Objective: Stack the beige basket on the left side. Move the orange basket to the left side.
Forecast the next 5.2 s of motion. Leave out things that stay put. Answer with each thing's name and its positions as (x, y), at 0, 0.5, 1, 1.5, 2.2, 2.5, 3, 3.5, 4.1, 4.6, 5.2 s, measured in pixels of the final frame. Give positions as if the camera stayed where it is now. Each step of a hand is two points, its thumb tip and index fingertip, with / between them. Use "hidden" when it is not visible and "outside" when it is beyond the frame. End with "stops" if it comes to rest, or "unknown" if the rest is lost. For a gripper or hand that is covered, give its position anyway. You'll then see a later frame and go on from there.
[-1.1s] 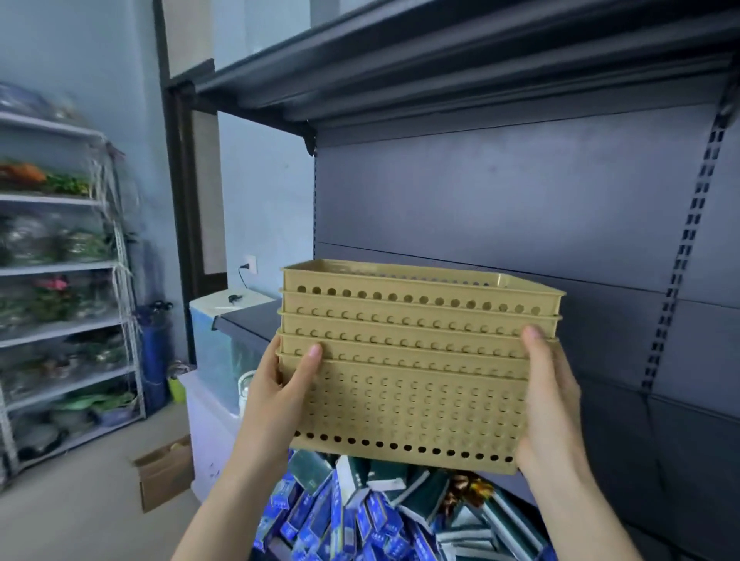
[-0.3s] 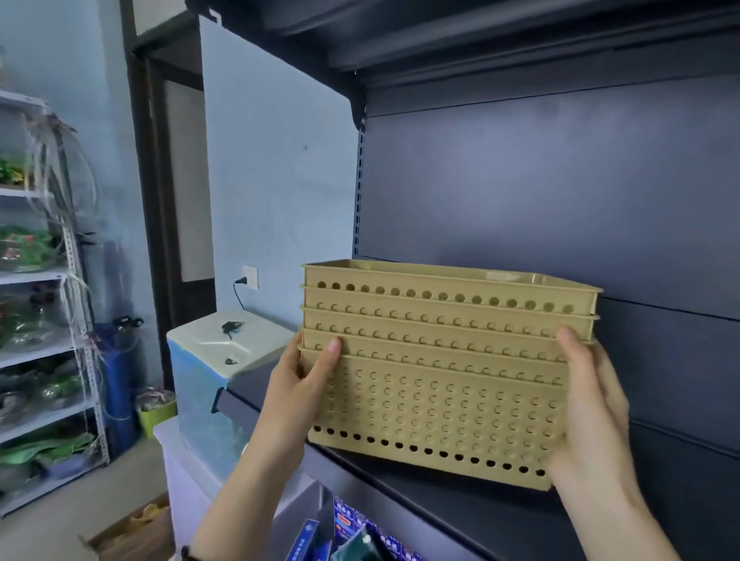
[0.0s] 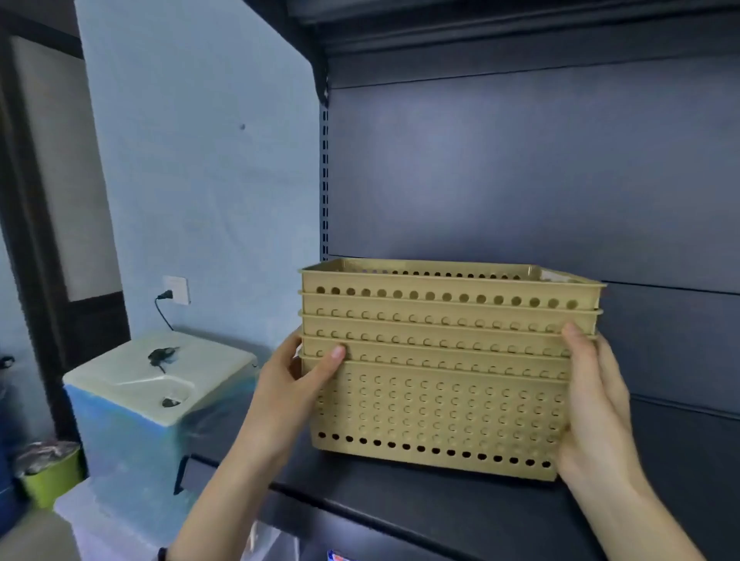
stack of beige perforated baskets: (445, 368) (380, 327) (374, 320) (362, 311) stops
left hand: (341, 352)/(340, 335) (299, 315)/(296, 290) (297, 306)/(275, 270) (538, 476)/(552, 433) unknown
right hand: (566, 326)/(554, 311) (447, 305)/(455, 299) (455, 313)/(478, 305) outside unknown

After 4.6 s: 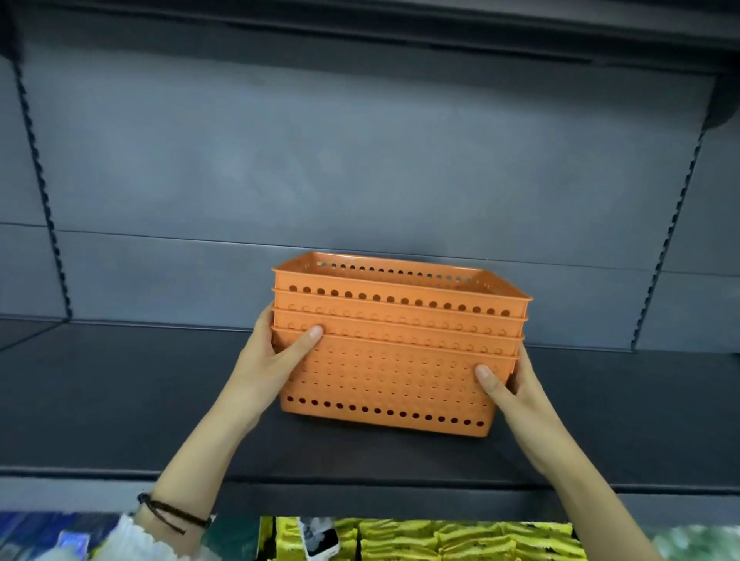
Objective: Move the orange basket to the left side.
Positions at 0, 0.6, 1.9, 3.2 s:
stack of orange perforated baskets: (395, 345) outside outside outside
right hand: (476, 368)/(482, 328) outside/(88, 387) outside outside

